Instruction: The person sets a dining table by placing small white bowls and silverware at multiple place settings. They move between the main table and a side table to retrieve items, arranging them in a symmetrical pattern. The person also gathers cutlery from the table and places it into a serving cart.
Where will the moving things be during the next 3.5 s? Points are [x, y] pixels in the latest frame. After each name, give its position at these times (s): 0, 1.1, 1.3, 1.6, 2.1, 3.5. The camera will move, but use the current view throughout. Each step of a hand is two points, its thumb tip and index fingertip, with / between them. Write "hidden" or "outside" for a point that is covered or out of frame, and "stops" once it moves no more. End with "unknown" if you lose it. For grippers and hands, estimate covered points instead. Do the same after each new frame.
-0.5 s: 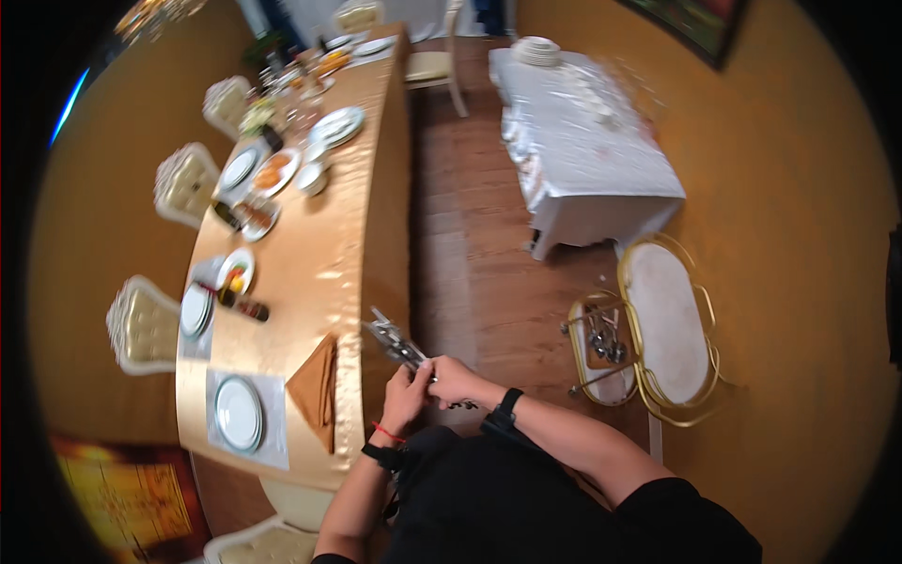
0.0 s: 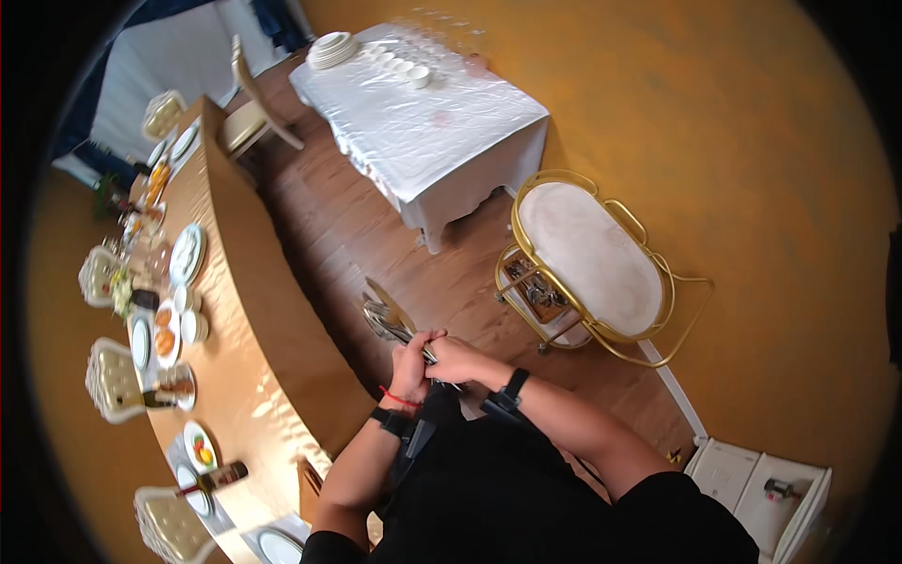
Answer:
bunch of silver cutlery: [399, 337] [525, 329] [512, 333] [487, 318] [530, 307] [541, 315]
left hand: [423, 334]/[432, 334] [499, 345]/[500, 340] [483, 339]/[484, 335] [467, 322]/[466, 321] [512, 318]/[517, 310] [536, 318]/[549, 312]
right hand: [427, 372]/[433, 364] [506, 315]/[504, 318] [501, 317]/[496, 318] [480, 304]/[475, 307] [525, 303]/[524, 307] [544, 319]/[545, 323]

